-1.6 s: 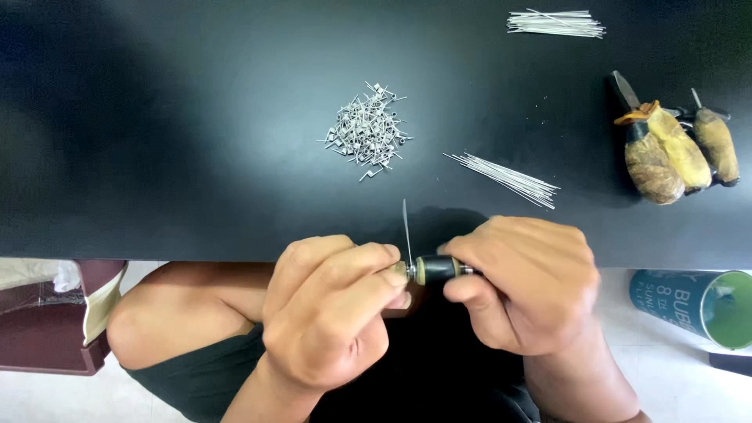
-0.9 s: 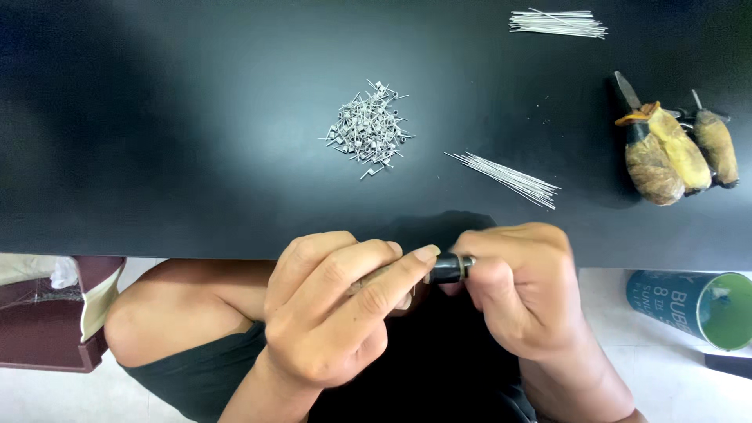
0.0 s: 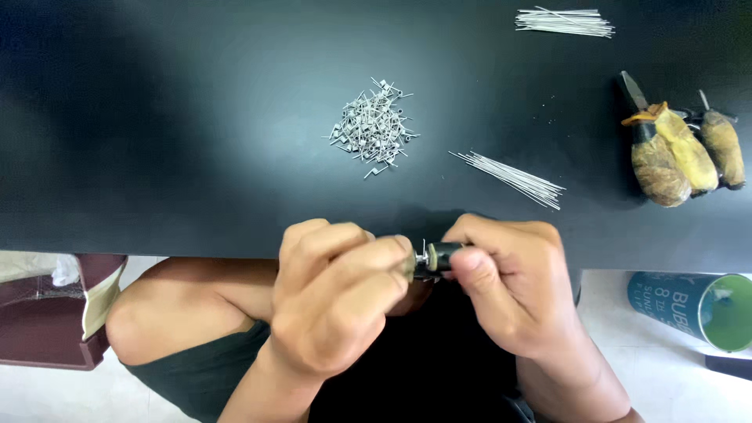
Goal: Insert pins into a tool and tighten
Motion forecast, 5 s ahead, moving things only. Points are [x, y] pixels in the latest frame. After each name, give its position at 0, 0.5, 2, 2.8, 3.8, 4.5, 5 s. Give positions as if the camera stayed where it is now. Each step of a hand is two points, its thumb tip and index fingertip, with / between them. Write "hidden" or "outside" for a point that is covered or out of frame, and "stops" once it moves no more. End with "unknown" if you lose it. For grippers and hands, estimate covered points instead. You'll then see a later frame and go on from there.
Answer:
tape-wrapped coiling tool with metal rod: [403, 267] [358, 233] [391, 313] [398, 294] [409, 286] [411, 275] [411, 276]
black cylindrical winding cap: [447, 256] [525, 200] hidden [515, 247] [446, 276] stops
thin silver wire pin: [423, 256] [386, 207] hidden hidden hidden hidden hidden
thin silver wire pin: hidden hidden [423, 333] [430, 236] [431, 329] [428, 298] [425, 276]
left hand: [405, 248]/[388, 283] [392, 214]/[376, 207] [397, 319]/[439, 260] [388, 273]/[427, 264] [406, 289]/[415, 261] [396, 262]/[405, 269] [398, 268]/[403, 270]
right hand: [463, 251]/[454, 282] [495, 205]/[509, 201] [445, 298]/[433, 319] [493, 257]/[481, 226] [434, 296]/[458, 273] [452, 278]/[451, 251] [456, 287]/[452, 254]

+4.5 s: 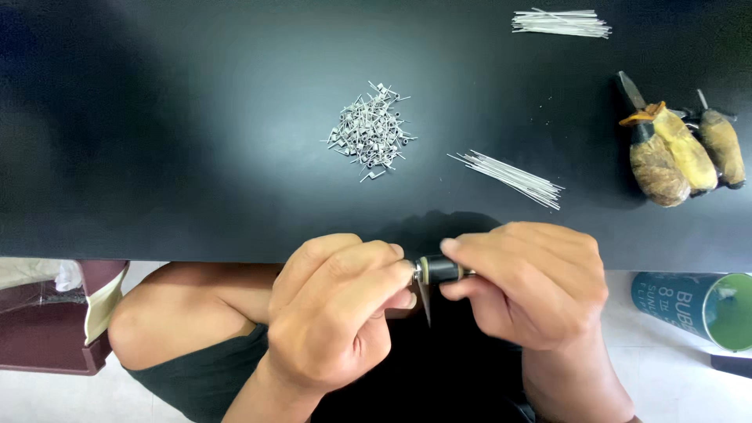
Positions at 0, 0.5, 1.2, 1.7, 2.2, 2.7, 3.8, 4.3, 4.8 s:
tape-wrapped coiling tool with metal rod: [407, 276] [407, 277] [382, 284] [404, 266] [330, 196] [345, 250] [398, 312] [392, 274] [402, 289]
black cylindrical winding cap: [443, 269] [444, 272] [455, 276] [452, 265] hidden hidden hidden [461, 263] [438, 281]
thin silver wire pin: [424, 298] [421, 277] [426, 271] [430, 266] hidden hidden hidden hidden hidden
thin silver wire pin: hidden hidden hidden hidden hidden [486, 166] [432, 301] [406, 218] [420, 332]
left hand: [392, 263]/[401, 269] [394, 269]/[399, 271] [401, 261]/[441, 258] [423, 263]/[388, 312] [351, 189]/[338, 188] [355, 259]/[354, 198] [397, 320]/[435, 276] [376, 255]/[412, 242] [395, 284]/[418, 252]
right hand: [448, 279]/[448, 252] [451, 288]/[448, 255] [484, 248]/[480, 308] [473, 266]/[451, 294] [488, 182]/[523, 133] [507, 157]/[510, 177] [463, 279]/[445, 308] [460, 263]/[461, 270] [444, 306]/[456, 282]

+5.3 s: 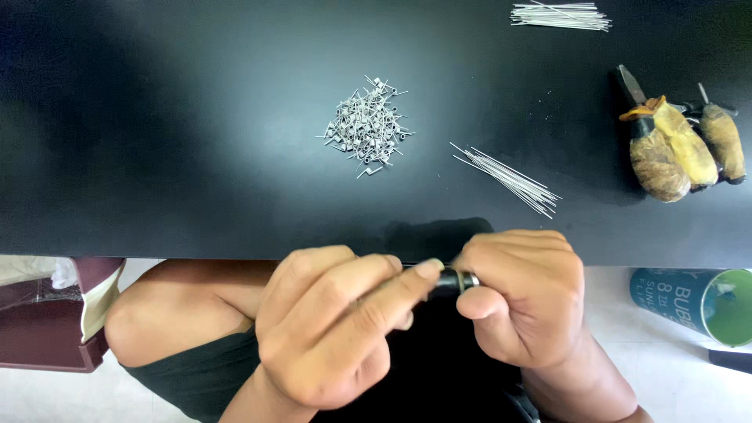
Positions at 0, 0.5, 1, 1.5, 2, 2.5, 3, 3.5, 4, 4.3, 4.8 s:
tape-wrapped coiling tool with metal rod: [382, 294] [375, 287] [385, 275] [394, 264] [402, 265] [360, 219] [322, 209] [369, 288] [367, 308] [371, 305] [381, 273]
black cylindrical winding cap: [448, 283] [445, 276] [438, 266] [436, 261] [445, 255] [500, 197] [501, 231] [502, 269] [503, 313] [507, 314] [453, 260]
thin silver wire pin: hidden hidden hidden [408, 249] [420, 259] [381, 200] hidden hidden hidden hidden hidden
thin silver wire pin: hidden hidden hidden hidden hidden hidden hidden [430, 279] [403, 327] [403, 327] [402, 216]
left hand: [402, 280]/[431, 265] [394, 266]/[432, 256] [387, 259]/[412, 258] [384, 257]/[388, 270] [401, 256]/[393, 271] [378, 207]/[369, 206] [327, 207]/[326, 179] [373, 297]/[408, 234] [366, 322]/[411, 245] [380, 315]/[409, 251] [370, 260]/[398, 242]
right hand: [474, 305]/[469, 299] [468, 256]/[479, 302] [466, 249]/[478, 287] [455, 272]/[443, 262] [454, 262]/[443, 266] [476, 200]/[489, 185] [508, 169]/[511, 177] [451, 249]/[444, 265] [423, 297]/[412, 308] [435, 289]/[416, 305] [450, 267]/[460, 263]

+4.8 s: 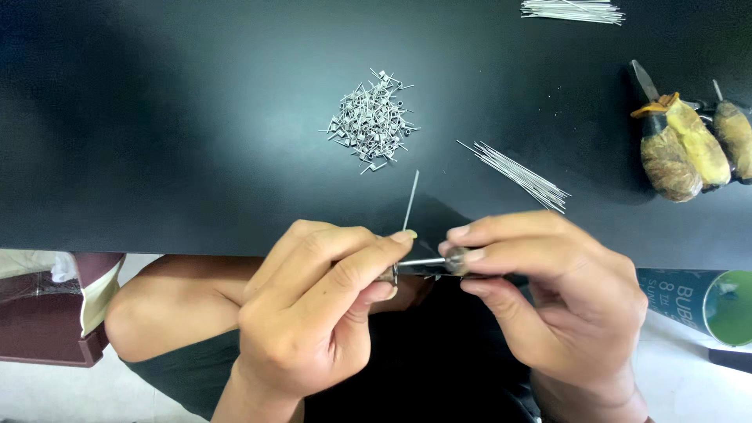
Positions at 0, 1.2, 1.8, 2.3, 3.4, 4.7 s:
tape-wrapped coiling tool with metal rod: [387, 274] [375, 283] [376, 279] [375, 275] [392, 266] [338, 230]
black cylindrical winding cap: [461, 261] [445, 271] [451, 271] [453, 268] [455, 267] hidden
thin silver wire pin: [409, 215] [412, 302] hidden hidden [430, 267] hidden
left hand: [376, 261]/[405, 242] [395, 272]/[426, 253] [404, 260]/[436, 251] [387, 255]/[432, 250] [409, 273]/[389, 318] [345, 231]/[358, 187]
right hand: [456, 268]/[467, 264] [474, 290]/[439, 275] [425, 311]/[452, 232] [456, 316]/[442, 224] [481, 267]/[474, 306] [508, 158]/[509, 173]

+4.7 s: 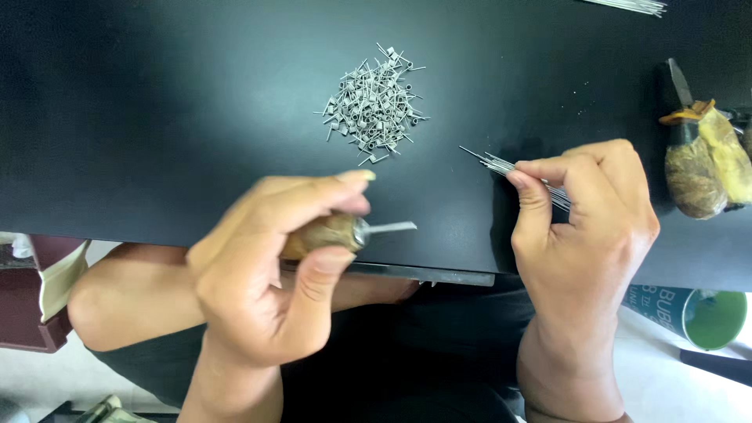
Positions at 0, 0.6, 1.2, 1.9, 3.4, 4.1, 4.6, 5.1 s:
tape-wrapped coiling tool with metal rod: [329, 236] [385, 321] [383, 329] [384, 279] hidden [372, 290] [375, 278] [402, 253]
black cylindrical winding cap: hidden hidden hidden [460, 263] [459, 285] [456, 276] [461, 266] [457, 246]
thin silver wire pin: hidden [426, 341] [418, 346] [403, 217] hidden hidden hidden [428, 247]
left hand: [337, 240]/[355, 185] [392, 335]/[454, 267] [391, 350]/[445, 284] [375, 271]/[400, 240] [411, 276]/[437, 281] [411, 274]/[439, 254] [405, 260]/[439, 246] [385, 257]/[385, 241]
right hand: [522, 157]/[523, 175] [433, 315]/[436, 332] [446, 329]/[432, 328] [472, 243]/[457, 266] [493, 292]/[491, 308] [417, 303]/[464, 252] [447, 296]/[452, 228] [446, 250]/[427, 213]

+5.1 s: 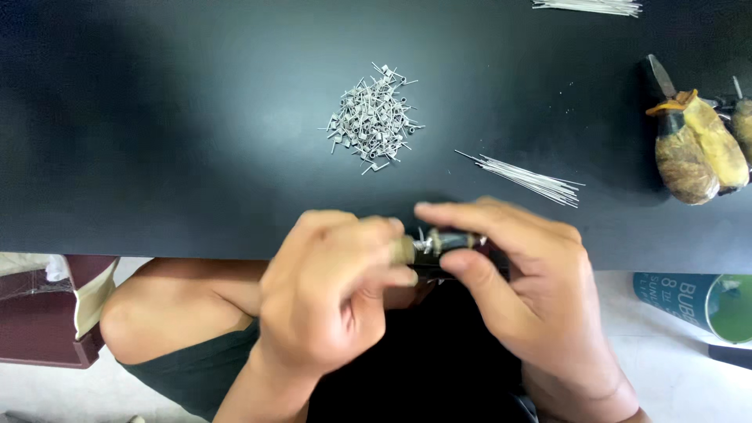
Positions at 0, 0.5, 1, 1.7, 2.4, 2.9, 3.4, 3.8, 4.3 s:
tape-wrapped coiling tool with metal rod: [399, 250] [329, 191] [370, 282] [387, 326] [390, 281] [405, 290] [402, 290] [386, 286] hidden
black cylindrical winding cap: [451, 242] [498, 240] [548, 239] [515, 249] [481, 260] [441, 286] [449, 286] [444, 275] [442, 274]
thin silver wire pin: hidden hidden hidden [417, 351] [413, 216] [420, 246] [422, 240] [416, 304] [416, 301]
left hand: [384, 254]/[383, 239] [354, 187]/[329, 187] [369, 293]/[407, 242] [392, 343]/[440, 278] [375, 262]/[408, 247] [397, 292]/[423, 269] [402, 285]/[401, 306] [396, 257]/[428, 252] [403, 260]/[429, 253]
right hand: [441, 246]/[422, 213] [507, 172]/[509, 177] [511, 207]/[504, 237] [422, 333]/[427, 337] [479, 269]/[491, 248] [501, 343]/[440, 307] [459, 308]/[455, 264] [463, 284]/[468, 277] [461, 259]/[466, 271]

